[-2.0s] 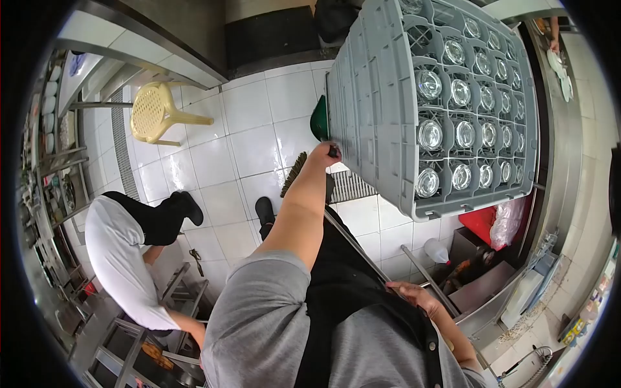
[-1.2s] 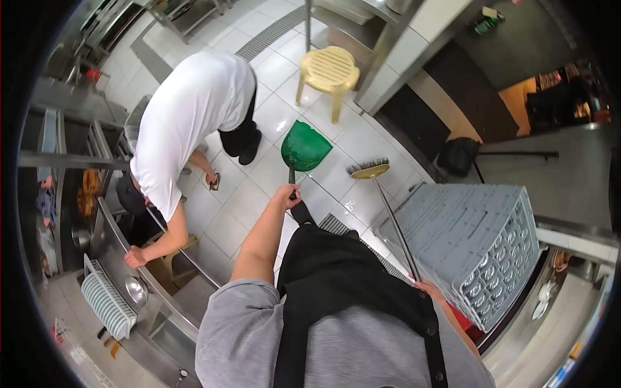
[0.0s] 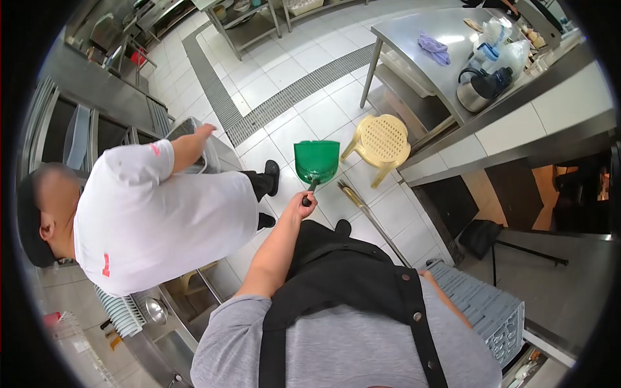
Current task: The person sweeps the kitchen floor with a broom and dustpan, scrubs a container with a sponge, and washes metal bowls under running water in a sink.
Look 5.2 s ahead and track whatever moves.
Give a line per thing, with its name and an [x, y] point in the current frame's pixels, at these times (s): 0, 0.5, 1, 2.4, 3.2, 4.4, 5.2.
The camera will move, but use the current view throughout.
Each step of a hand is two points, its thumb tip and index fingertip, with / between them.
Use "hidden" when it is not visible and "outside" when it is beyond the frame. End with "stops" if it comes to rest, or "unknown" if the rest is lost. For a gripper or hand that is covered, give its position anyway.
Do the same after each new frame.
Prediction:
green long-handled dustpan: [316, 161] [288, 96] [288, 75] outside outside outside outside
broom with metal handle: [380, 231] [349, 161] [350, 92] [381, 24] outside outside outside
left hand: [310, 191]/[309, 194] [287, 134]/[284, 137] [278, 94]/[277, 95] outside outside outside outside
right hand: [409, 280]/[411, 273] [376, 202]/[377, 201] [367, 130]/[367, 128] [364, 34]/[370, 38] outside outside outside

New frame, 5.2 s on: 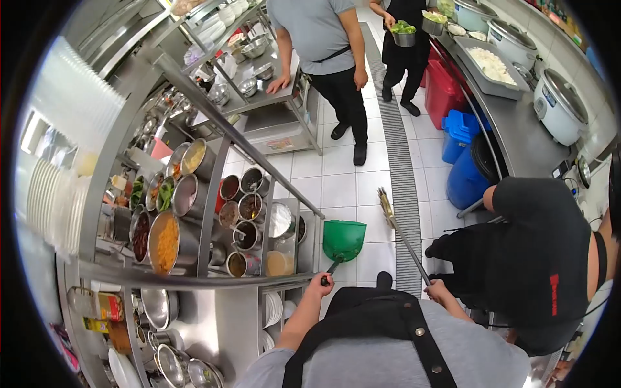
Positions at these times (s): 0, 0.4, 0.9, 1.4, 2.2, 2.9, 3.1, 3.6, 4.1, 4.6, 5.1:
green long-handled dustpan: [343, 240] [333, 224] [332, 177] [332, 125] [347, 91] [369, 59] [364, 55] [357, 47] [348, 35] [343, 27] [352, 17]
broom with metal handle: [407, 244] [386, 228] [377, 198] [377, 149] [383, 103] [401, 67] [400, 61] [392, 37] [392, 28] [378, 13] [378, 10]
left hand: [328, 273]/[325, 275] [322, 252]/[318, 254] [328, 192]/[324, 193] [330, 137]/[326, 139] [340, 99]/[338, 99] [360, 63]/[358, 63] [356, 59]/[354, 59] [350, 47]/[348, 48] [340, 36]/[340, 36] [339, 29]/[338, 29] [344, 18]/[344, 18]
right hand: [424, 291]/[427, 287] [403, 272]/[407, 270] [392, 244]/[394, 243] [398, 176]/[398, 177] [383, 126]/[384, 126] [403, 76]/[409, 80] [406, 70]/[410, 73] [397, 41]/[399, 44] [398, 32]/[400, 33] [383, 15]/[384, 16] [381, 11]/[381, 12]

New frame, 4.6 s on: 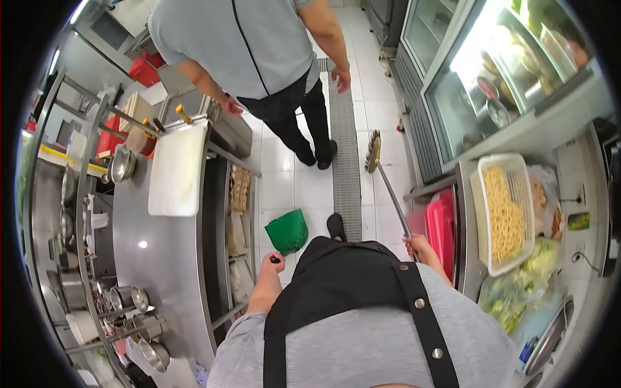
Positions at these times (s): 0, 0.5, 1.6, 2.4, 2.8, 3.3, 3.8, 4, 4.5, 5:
green long-handled dustpan: [287, 231] [310, 170] [340, 79] [342, 75] [344, 76] [341, 76] [340, 77] [339, 72] [309, 66] [264, 92]
broom with metal handle: [393, 199] [397, 148] [385, 51] [363, 43] [364, 49] [373, 37] [362, 29] [368, 22] [356, 17] [301, 9]
left hand: [274, 251]/[273, 253] [294, 164]/[292, 166] [332, 49]/[330, 49] [331, 39]/[332, 39] [332, 40]/[332, 40] [332, 42]/[331, 42] [328, 42]/[328, 41] [323, 42]/[321, 41] [302, 43]/[300, 42] [262, 57]/[263, 57]
right hand: [403, 240]/[406, 239] [404, 187]/[404, 187] [390, 63]/[396, 65] [375, 46]/[379, 47] [372, 52]/[374, 54] [386, 41]/[387, 42] [383, 28]/[382, 32] [388, 25]/[388, 28] [372, 20]/[372, 21] [328, 2]/[327, 3]

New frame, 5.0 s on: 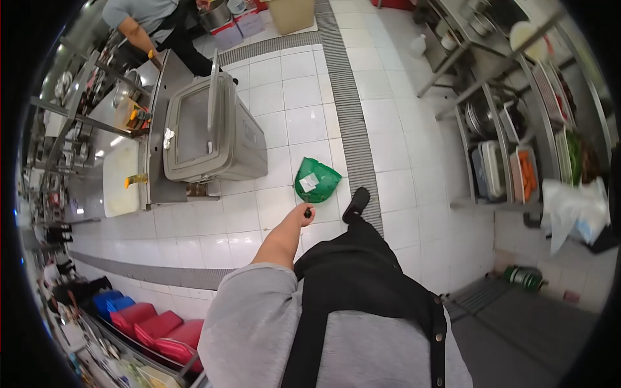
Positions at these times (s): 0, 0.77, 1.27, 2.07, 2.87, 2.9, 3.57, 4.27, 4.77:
green long-handled dustpan: [316, 180] [298, 155] [293, 149] stops
broom with metal handle: [416, 259] [442, 109] [375, 26] outside outside outside outside outside outside
left hand: [311, 205]/[309, 208] [293, 152]/[289, 157] [277, 35]/[279, 41] [273, 49]/[273, 52] outside outside outside outside outside
right hand: [416, 308]/[421, 301] [473, 111]/[473, 110] [420, 39]/[421, 39] outside outside outside outside outside outside

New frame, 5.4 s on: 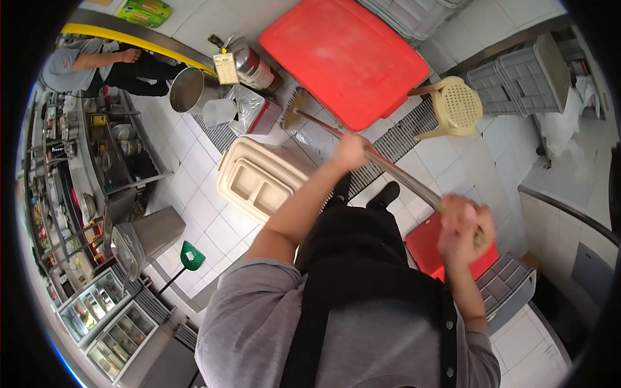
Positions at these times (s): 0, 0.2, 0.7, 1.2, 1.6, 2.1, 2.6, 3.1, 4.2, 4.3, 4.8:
broom with metal handle: [359, 148] [351, 137] [368, 160] [342, 169] [382, 193] [387, 194] [408, 218] [485, 235] [478, 218] [482, 225] [500, 212]
left hand: [368, 154]/[370, 151] [353, 136]/[352, 135] [370, 165]/[367, 162] [351, 172]/[347, 171] [385, 197]/[383, 194] [386, 200]/[383, 197] [405, 223]/[401, 221] [467, 230]/[465, 229] [454, 213]/[450, 210] [459, 220]/[455, 218] [480, 203]/[476, 201]
right hand: [471, 206]/[467, 225] [434, 184]/[432, 201] [450, 199]/[446, 216] [408, 219]/[406, 233] [452, 256]/[451, 272] [462, 251]/[455, 266] [491, 287]/[481, 300] [538, 311]/[526, 316] [529, 257]/[524, 267] [534, 268]/[527, 277] [530, 262]/[528, 273]

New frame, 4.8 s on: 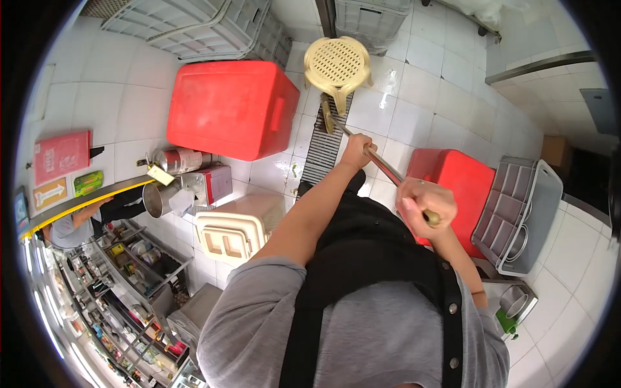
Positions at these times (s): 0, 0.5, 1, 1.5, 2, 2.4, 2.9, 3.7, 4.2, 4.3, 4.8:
broom with metal handle: [367, 150] [367, 142] [355, 139] [274, 89] [255, 124] [273, 101] [297, 78] [310, 92] [308, 98] [308, 96] [299, 82]
cream plastic stool: [337, 64] [337, 64] [337, 64] [337, 64] [337, 61] [339, 51] [412, 51] [443, 36] [445, 26] stops
left hand: [375, 147]/[368, 149] [370, 136]/[364, 139] [361, 136]/[356, 140] [286, 88]/[282, 97] [246, 121]/[244, 131] [267, 96]/[265, 105] [295, 73]/[295, 78] [305, 86]/[308, 91] [299, 93]/[303, 99] [298, 90]/[303, 95] [307, 74]/[309, 82]
right hand: [412, 198]/[425, 214] [407, 189]/[427, 202] [396, 186]/[421, 194] [354, 48]/[362, 37] [366, 74]/[364, 88] [372, 58]/[363, 66] [446, 59]/[436, 66] [472, 54]/[463, 53] [463, 50]/[456, 44] [463, 52]/[454, 44] [435, 37]/[429, 42]

